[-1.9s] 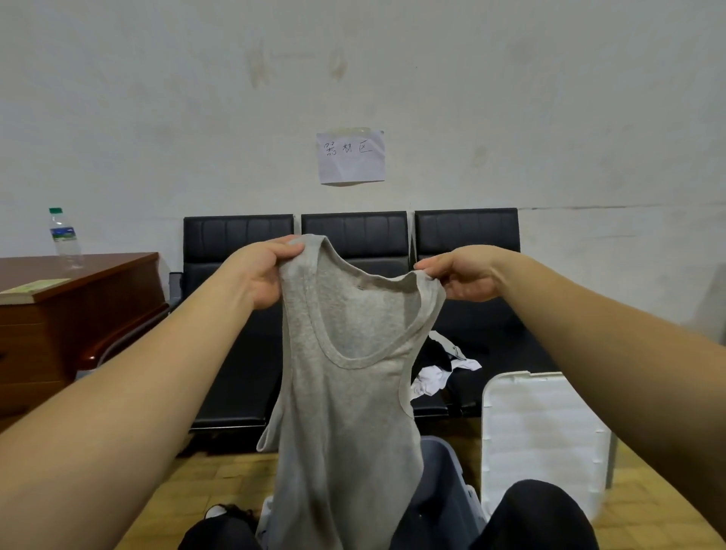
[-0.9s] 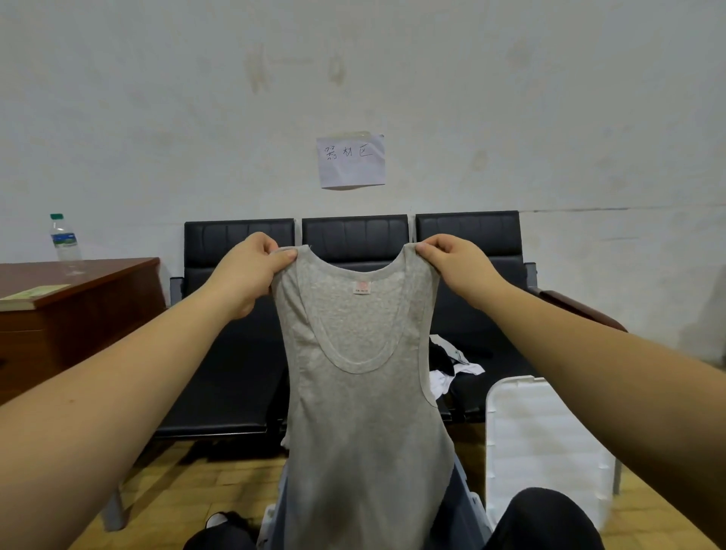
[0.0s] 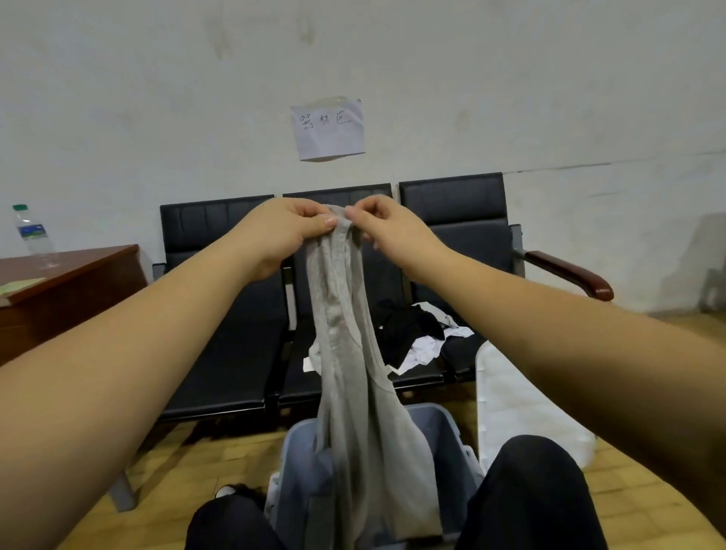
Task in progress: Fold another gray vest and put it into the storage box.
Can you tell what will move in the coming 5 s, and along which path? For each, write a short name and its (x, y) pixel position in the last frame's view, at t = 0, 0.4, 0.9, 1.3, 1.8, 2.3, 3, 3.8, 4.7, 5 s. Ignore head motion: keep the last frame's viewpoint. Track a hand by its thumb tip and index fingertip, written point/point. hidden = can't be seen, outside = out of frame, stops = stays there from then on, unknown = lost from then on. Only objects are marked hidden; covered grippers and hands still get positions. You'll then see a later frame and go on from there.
gray vest: (361, 391) (350, 381) (358, 380) (350, 383) (350, 384) (346, 381) (353, 383) (352, 389) (331, 386) (330, 368)
left hand: (335, 220)/(344, 225) (314, 203)/(324, 207) (280, 184)/(288, 187) (276, 185)/(284, 190) (253, 202)/(260, 204) (249, 200)/(256, 202) (294, 187)/(299, 186) (339, 295)/(317, 287) (252, 237)/(256, 246) (186, 240)/(188, 248)
right hand: (346, 206)/(348, 218) (370, 363)/(377, 364) (408, 357)/(402, 355) (406, 347)/(400, 355) (423, 336)/(398, 340) (406, 332)/(419, 337) (360, 330)/(345, 329) (348, 257)/(335, 262) (415, 239)/(404, 247) (454, 238)/(440, 247)

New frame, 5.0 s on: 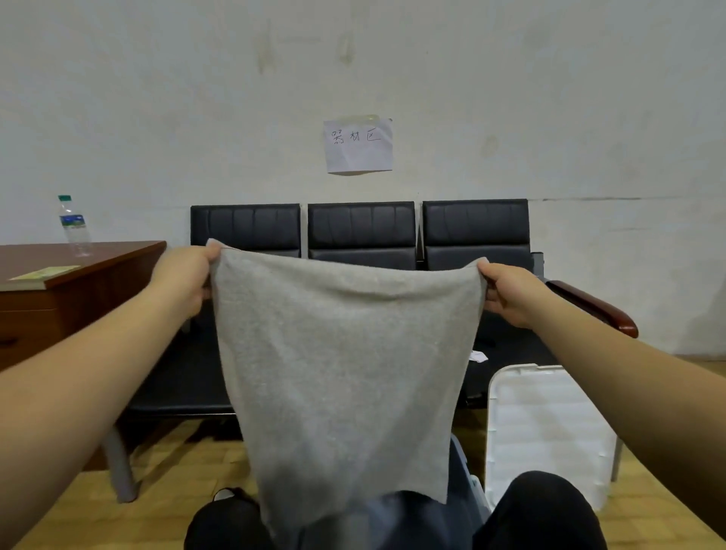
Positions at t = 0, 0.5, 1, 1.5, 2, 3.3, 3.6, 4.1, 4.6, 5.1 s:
gray vest: (346, 380) (353, 358) (343, 397) (336, 370) (349, 355) (371, 395) (365, 395) (386, 400) (387, 359) (377, 384)
left hand: (221, 243)/(220, 250) (213, 250)/(214, 257) (224, 276)/(240, 269) (219, 271)/(225, 260) (216, 260)/(210, 266) (364, 225)/(363, 225) (370, 226)/(381, 214) (378, 245)/(392, 263) (334, 323)/(332, 331) (301, 299)/(301, 299)
right hand: (480, 262)/(464, 270) (484, 268)/(481, 274) (482, 298)/(466, 290) (478, 294)/(469, 295) (495, 269)/(486, 271) (373, 235)/(372, 235) (367, 233)/(364, 228) (374, 255)/(384, 246) (407, 239)/(415, 238) (433, 276)/(423, 274)

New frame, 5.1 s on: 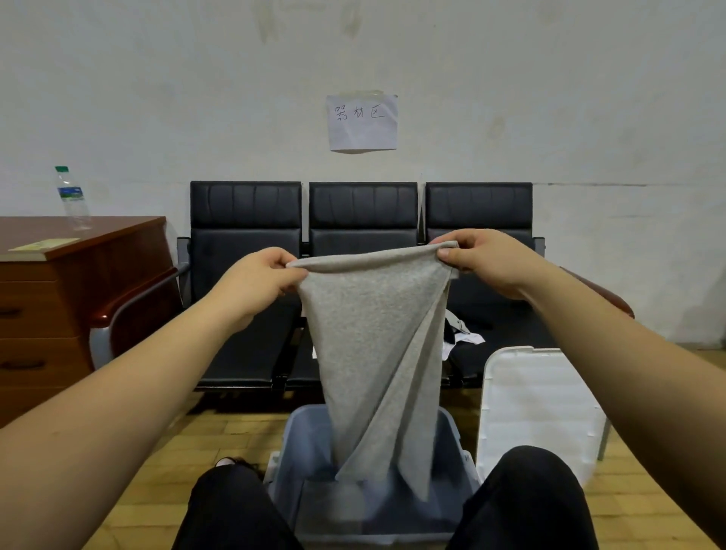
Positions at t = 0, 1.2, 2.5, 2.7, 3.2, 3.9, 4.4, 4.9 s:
gray vest: (378, 357) (372, 341) (374, 310) (374, 318) (376, 326) (378, 338) (383, 339) (380, 383)
left hand: (304, 273)/(304, 273) (318, 268)/(320, 269) (350, 264)/(351, 265) (351, 284)/(352, 283) (343, 355)/(350, 349) (355, 359)/(351, 360) (356, 358)/(356, 360) (350, 403)/(348, 407)
right hand: (436, 253)/(426, 251) (429, 268)/(423, 269) (405, 268)/(405, 270) (407, 286)/(405, 284) (404, 357)/(401, 352) (398, 361)/(404, 365) (404, 362)/(406, 361) (418, 406)/(412, 396)

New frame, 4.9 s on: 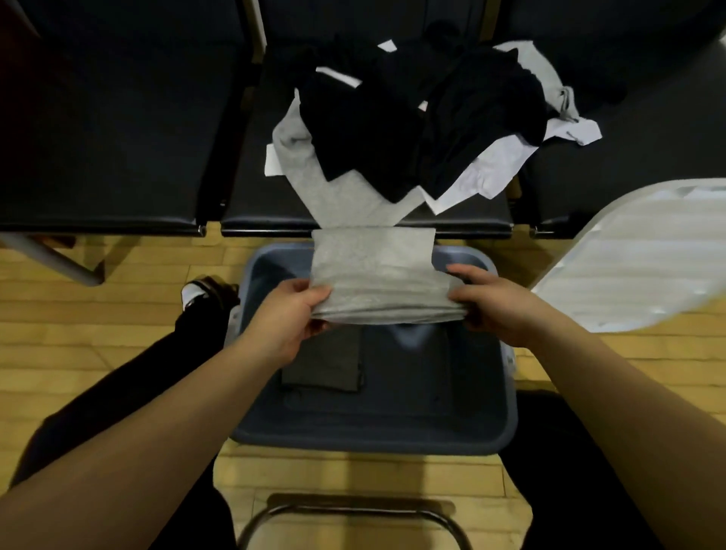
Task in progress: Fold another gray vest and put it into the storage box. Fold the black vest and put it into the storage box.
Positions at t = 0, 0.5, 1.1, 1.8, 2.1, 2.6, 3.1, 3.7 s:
gray vest: (380, 279) (374, 363) (400, 320) (402, 340) (401, 328) stops
black vest: (476, 108) (476, 108) (476, 108) (476, 108) (476, 108) (476, 108) (476, 108) (493, 86)
left hand: (327, 286)/(326, 283) (335, 363)/(345, 369) (380, 348)/(382, 347) (375, 375)/(370, 379) (363, 354)/(368, 361) (369, 221)/(375, 230) (397, 107)/(393, 75) (464, 121)/(441, 94)
right hand: (450, 294)/(442, 269) (425, 369)/(411, 376) (438, 356)/(432, 355) (429, 384)/(434, 387) (413, 357)/(413, 363) (440, 220)/(430, 215) (432, 106)/(447, 81) (455, 76)/(473, 88)

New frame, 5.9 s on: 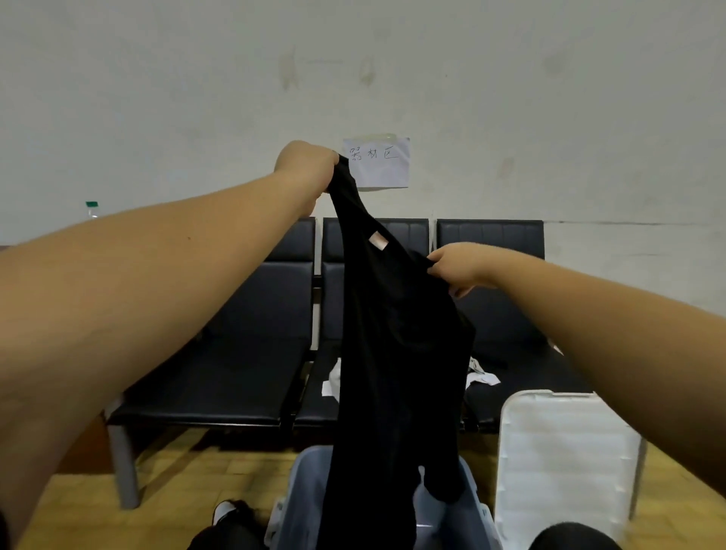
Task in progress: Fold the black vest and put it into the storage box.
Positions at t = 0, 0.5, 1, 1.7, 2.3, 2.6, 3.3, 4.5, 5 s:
black vest: (395, 369) (365, 359) (392, 364) (409, 380) (384, 400) (373, 395) (385, 406) (374, 413) (374, 403)
right hand: (434, 270)/(421, 280) (473, 218)/(461, 218) (478, 176)/(474, 177) (463, 225)/(451, 198) (445, 242)/(440, 241) (457, 236)/(456, 245) (442, 239)/(446, 246) (397, 299)/(390, 285) (415, 422)/(414, 423)

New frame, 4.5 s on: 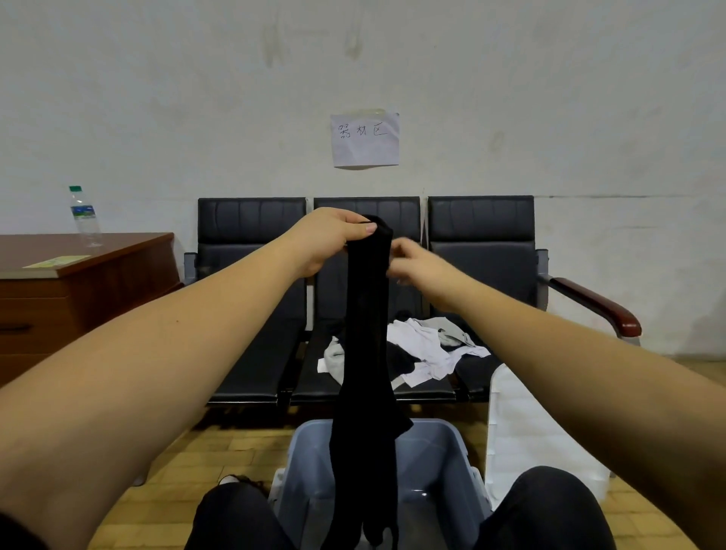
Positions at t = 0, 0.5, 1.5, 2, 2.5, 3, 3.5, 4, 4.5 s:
black vest: (368, 386) (366, 377) (339, 388) (352, 388) (365, 416) (376, 427) (403, 413) (390, 416) (397, 407)
left hand: (373, 228)/(379, 230) (351, 196)/(356, 196) (334, 199)/(339, 200) (317, 204)/(319, 207) (340, 218)/(340, 221) (351, 273)/(361, 279) (376, 356)/(395, 366) (376, 369)/(365, 378) (372, 381)/(389, 364)
right hand: (384, 269)/(377, 257) (406, 390)/(404, 391) (348, 372)/(352, 374) (405, 380)/(402, 386) (386, 351)/(372, 342) (391, 325)/(373, 323) (407, 292)/(392, 298) (415, 285)/(403, 289) (421, 279)/(411, 282)

